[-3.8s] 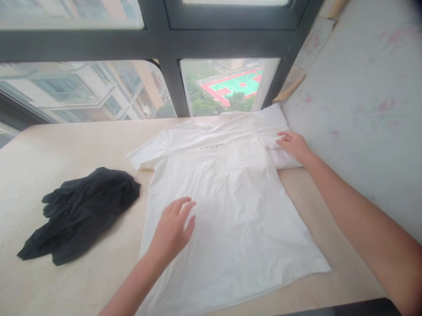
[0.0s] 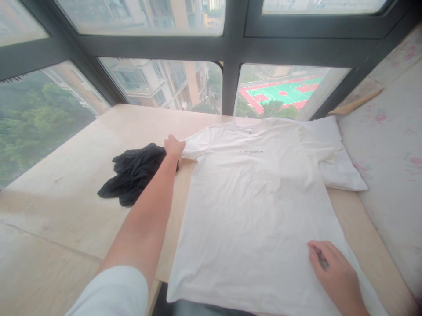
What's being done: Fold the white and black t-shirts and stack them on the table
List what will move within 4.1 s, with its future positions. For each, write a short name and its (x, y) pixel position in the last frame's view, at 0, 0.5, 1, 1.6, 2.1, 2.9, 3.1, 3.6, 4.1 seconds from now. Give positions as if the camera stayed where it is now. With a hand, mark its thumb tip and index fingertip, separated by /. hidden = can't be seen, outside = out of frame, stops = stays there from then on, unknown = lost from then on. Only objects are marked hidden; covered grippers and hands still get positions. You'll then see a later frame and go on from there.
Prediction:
white t-shirt with small chest print: (254, 202) (254, 203) (256, 199) (256, 199) (253, 198) (249, 195) (248, 196) (248, 199) (252, 205)
left hand: (186, 144)/(177, 139) (185, 133)/(183, 131) (213, 151)/(210, 149) (202, 165)/(198, 152) (197, 164)/(195, 153) (194, 161)/(195, 161) (194, 161)/(194, 162) (193, 161)/(194, 157) (193, 183)/(190, 172)
right hand: (313, 252)/(309, 247) (312, 251)/(310, 247) (313, 251)/(309, 247) (310, 245)/(308, 243) (227, 137)/(226, 134) (212, 128)/(212, 128) (210, 127)/(209, 125) (207, 141)/(206, 134) (226, 181)/(223, 170)

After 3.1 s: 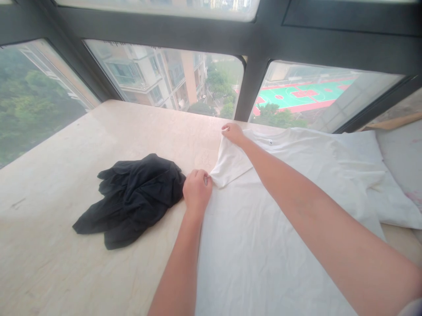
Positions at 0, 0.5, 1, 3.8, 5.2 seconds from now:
white t-shirt with small chest print: (278, 228) (280, 234) (290, 246) (318, 248) (316, 252)
left hand: (208, 178)/(208, 179) (207, 178)/(207, 173) (209, 211)/(205, 196) outside outside/(286, 293)
right hand: (225, 134)/(222, 131) (222, 152)/(220, 143) (252, 209)/(246, 193) (273, 151)/(269, 145) (255, 217)/(250, 200)

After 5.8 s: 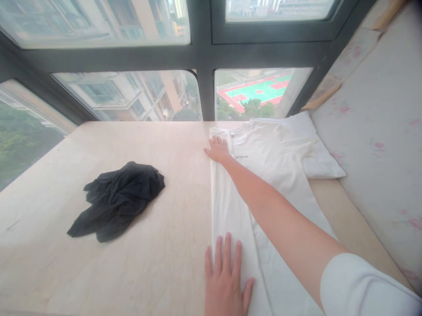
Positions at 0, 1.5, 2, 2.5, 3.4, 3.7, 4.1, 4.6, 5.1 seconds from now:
white t-shirt with small chest print: (254, 215) (245, 193) (246, 189) (248, 190) (254, 196) (257, 198) (258, 198) (258, 197) (247, 195)
left hand: (250, 276)/(241, 243) (306, 157)/(303, 152) (304, 155)/(306, 157) (302, 163)/(308, 157) (278, 151)/(270, 154) (269, 153)/(264, 153) (272, 156)/(266, 152) (280, 156)/(276, 148) (280, 170)/(277, 162)
right hand: (205, 148)/(210, 139) (313, 126)/(308, 124) (304, 132)/(304, 134) (298, 125)/(295, 118) (273, 128)/(269, 127) (273, 127)/(270, 127) (274, 126)/(270, 127) (275, 127)/(270, 128) (275, 127)/(271, 124)

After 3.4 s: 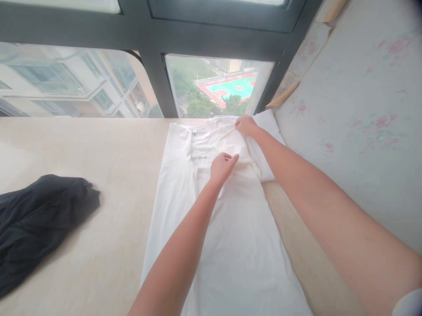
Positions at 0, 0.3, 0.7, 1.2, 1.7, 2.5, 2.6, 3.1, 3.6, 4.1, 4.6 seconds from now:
white t-shirt with small chest print: (218, 206) (221, 208) (221, 208) (221, 207) (209, 206) (211, 216) (212, 212) (203, 212) (200, 210) (197, 220) (181, 221)
left hand: (238, 157)/(231, 160) (231, 158)/(227, 158) (233, 162)/(229, 157) (240, 162)/(237, 154) (240, 179)/(237, 169) outside/(305, 307) outside/(302, 302) unknown
right hand: (238, 129)/(235, 128) (239, 128)/(236, 128) (239, 127)/(236, 128) (240, 128)/(236, 129) (240, 128)/(237, 125) (244, 132)/(246, 126) unknown

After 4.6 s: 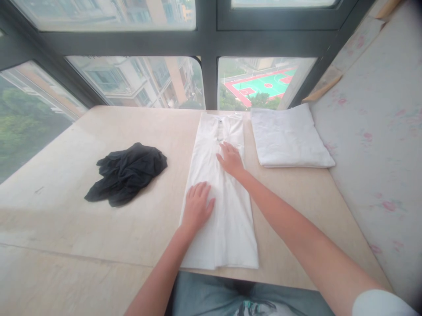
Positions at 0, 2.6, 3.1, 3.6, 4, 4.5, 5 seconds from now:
right hand: (218, 156)/(219, 146) (233, 116)/(233, 115) (243, 123)/(245, 123) (234, 130)/(235, 124) (228, 154)/(230, 145) (221, 246)/(215, 229) (227, 275)/(220, 260)

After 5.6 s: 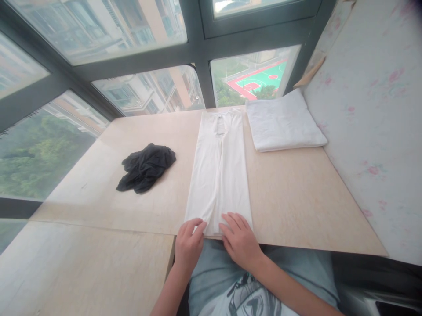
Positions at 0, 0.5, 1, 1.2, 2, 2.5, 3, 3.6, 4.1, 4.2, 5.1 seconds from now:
white t-shirt with small chest print: (220, 167) (220, 166) (224, 168) (224, 168) (220, 167) (217, 166) (217, 169) (220, 169) (221, 170) (222, 172) (225, 174)
left hand: (198, 229)/(208, 224) (210, 238)/(214, 230) (218, 242)/(224, 235) (216, 240)/(222, 236) (210, 241)/(214, 238) (211, 243)/(216, 239) (210, 241)/(215, 238) (205, 240)/(214, 237) (212, 243)/(217, 239) (217, 246)/(221, 242) (219, 239)/(225, 234)
right hand: (224, 236)/(219, 227) (236, 237)/(228, 231) (249, 238)/(246, 234) (246, 232)/(245, 234) (217, 192)/(201, 201) (212, 169)/(201, 177) (207, 148)/(207, 150) (222, 188)/(219, 177) (226, 215)/(222, 200) (229, 217)/(224, 201) (226, 156)/(224, 148)

